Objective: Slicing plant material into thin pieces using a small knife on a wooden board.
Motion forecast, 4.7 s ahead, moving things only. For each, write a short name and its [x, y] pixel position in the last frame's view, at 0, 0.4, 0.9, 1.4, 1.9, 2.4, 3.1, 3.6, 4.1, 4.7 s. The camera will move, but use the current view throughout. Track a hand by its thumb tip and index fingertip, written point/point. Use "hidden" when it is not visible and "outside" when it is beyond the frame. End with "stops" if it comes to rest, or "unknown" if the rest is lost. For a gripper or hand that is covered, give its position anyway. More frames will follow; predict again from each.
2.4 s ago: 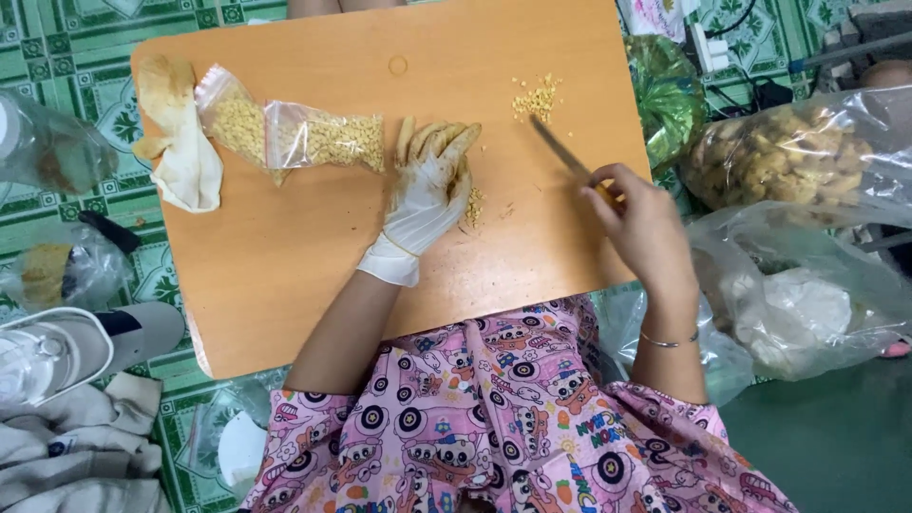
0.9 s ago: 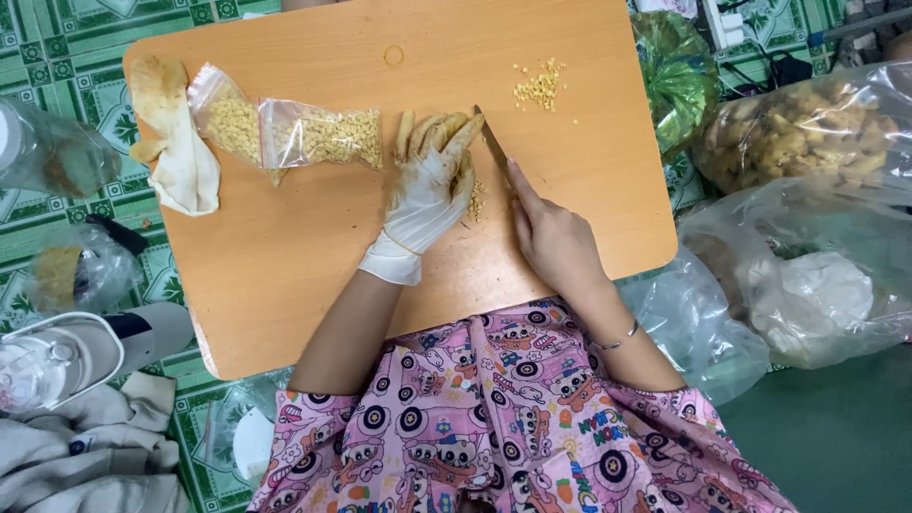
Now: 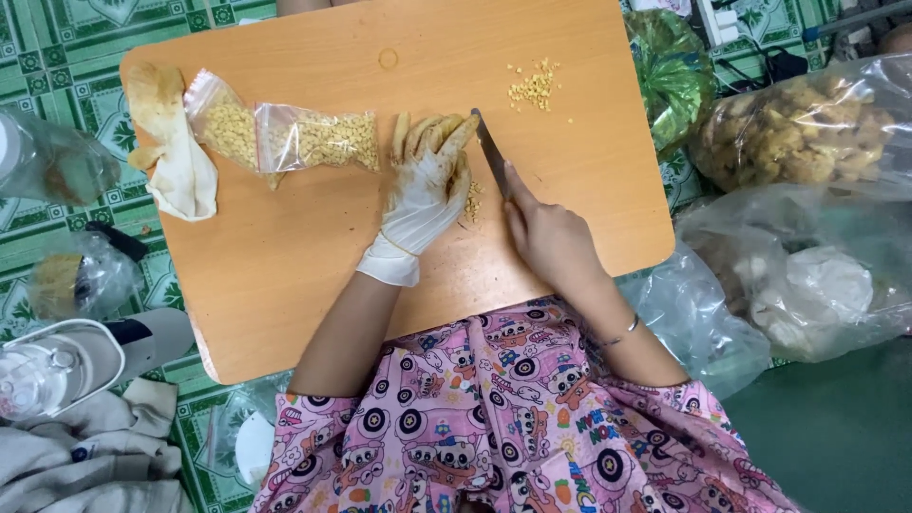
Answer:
small knife with orange handle: [500, 170] [523, 167] [525, 183] [534, 168] [547, 156] [533, 156] [551, 151] [565, 158] [519, 191] [549, 174]
left hand: [473, 159]/[482, 114] [472, 165]/[481, 118] [462, 154]/[475, 108] [424, 137]/[431, 106] [436, 132]/[429, 105] [436, 133]/[432, 110] [427, 135]/[434, 104] [426, 135]/[436, 105] [429, 136]/[441, 106] [431, 134]/[441, 111]
right hand: [513, 210]/[506, 165] [538, 200]/[542, 159] [554, 209]/[549, 189] [566, 196]/[561, 175] [561, 187]/[566, 173] [545, 187]/[552, 176] [576, 184]/[579, 171] [589, 185]/[593, 174] [556, 214]/[552, 198] [573, 200]/[575, 186]

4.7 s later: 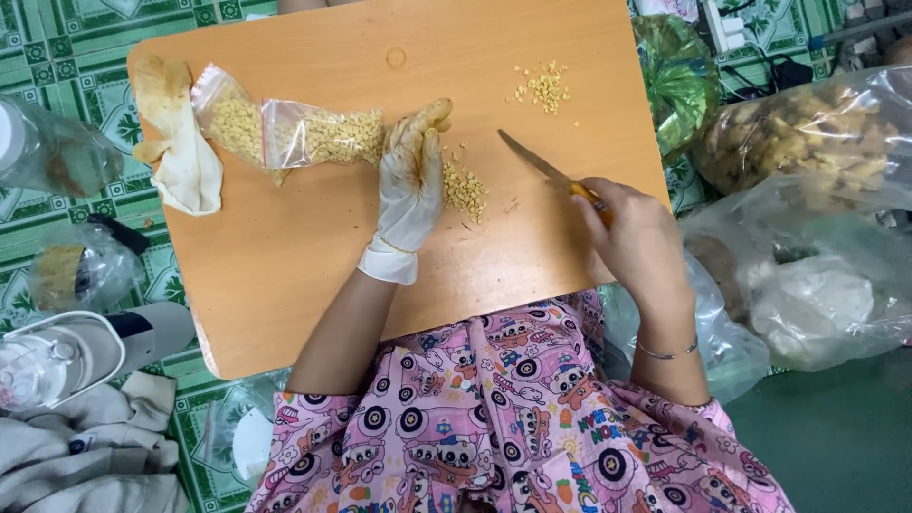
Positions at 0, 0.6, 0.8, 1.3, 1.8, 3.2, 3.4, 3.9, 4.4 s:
small knife with orange handle: [556, 175] [569, 184] [567, 186] [589, 160] [550, 164] [529, 176] stops
left hand: [438, 133]/[449, 110] [464, 157]/[479, 113] [466, 159]/[479, 118] [474, 172]/[492, 127] [474, 169]/[490, 125] [466, 172]/[484, 124] [467, 172]/[482, 120] [469, 166]/[482, 119] [469, 161]/[479, 117]
right hand: [580, 202]/[582, 187] [596, 211]/[596, 194] [594, 211]/[595, 193] [611, 192]/[613, 174] [569, 195]/[563, 163] [549, 196]/[545, 176] stops

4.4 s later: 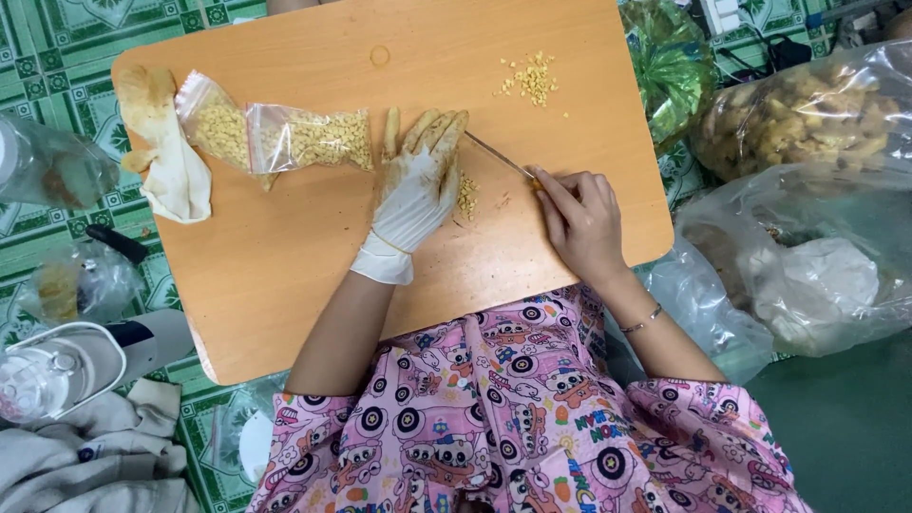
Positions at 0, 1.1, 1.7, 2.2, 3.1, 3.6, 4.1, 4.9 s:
small knife with orange handle: [517, 168] [519, 168] [523, 166] [519, 168] [520, 163] [510, 174] [550, 145] [525, 163]
left hand: [457, 158]/[465, 113] [457, 161]/[468, 121] [458, 165]/[469, 121] [458, 163]/[467, 119] [450, 166]/[465, 112] [447, 156]/[459, 105] [424, 149]/[437, 99] [448, 163]/[459, 111]
right hand: [537, 191]/[532, 169] [538, 189]/[530, 167] [544, 186]/[535, 165] [545, 186]/[537, 166] [547, 182]/[546, 169] [537, 191]/[535, 179] [572, 171]/[574, 161] [549, 184]/[549, 170]

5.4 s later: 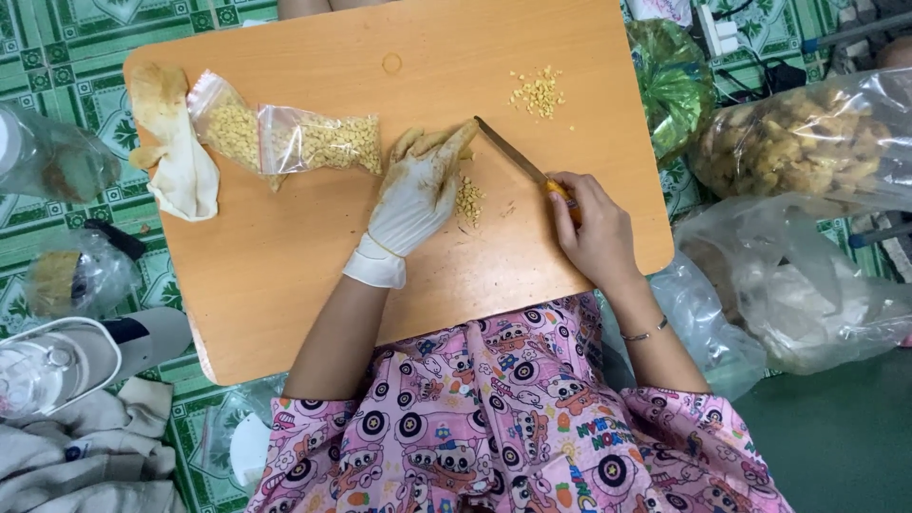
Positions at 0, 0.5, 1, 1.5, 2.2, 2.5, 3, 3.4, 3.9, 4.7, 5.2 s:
small knife with orange handle: [532, 170] [529, 174] [541, 167] [527, 181] [529, 184] [529, 185] [528, 184] [532, 183] [532, 181] [562, 179] [560, 174]
left hand: [468, 177]/[479, 130] [464, 160]/[477, 118] [466, 173]/[479, 150] [462, 168]/[482, 130] [462, 173]/[483, 136] [461, 173]/[482, 135] [464, 169]/[479, 143] [467, 174]/[486, 143] [463, 171]/[487, 135] [470, 178]/[483, 133] [464, 175]/[476, 127]
right hand: [554, 196]/[553, 181] [550, 199]/[549, 185] [564, 190]/[563, 178] [547, 198]/[548, 188] [545, 199]/[546, 190] [544, 199]/[545, 188] [544, 196]/[545, 184] [553, 196]/[550, 182] [549, 194]/[547, 181] [595, 194]/[593, 183] [592, 190]/[590, 177]

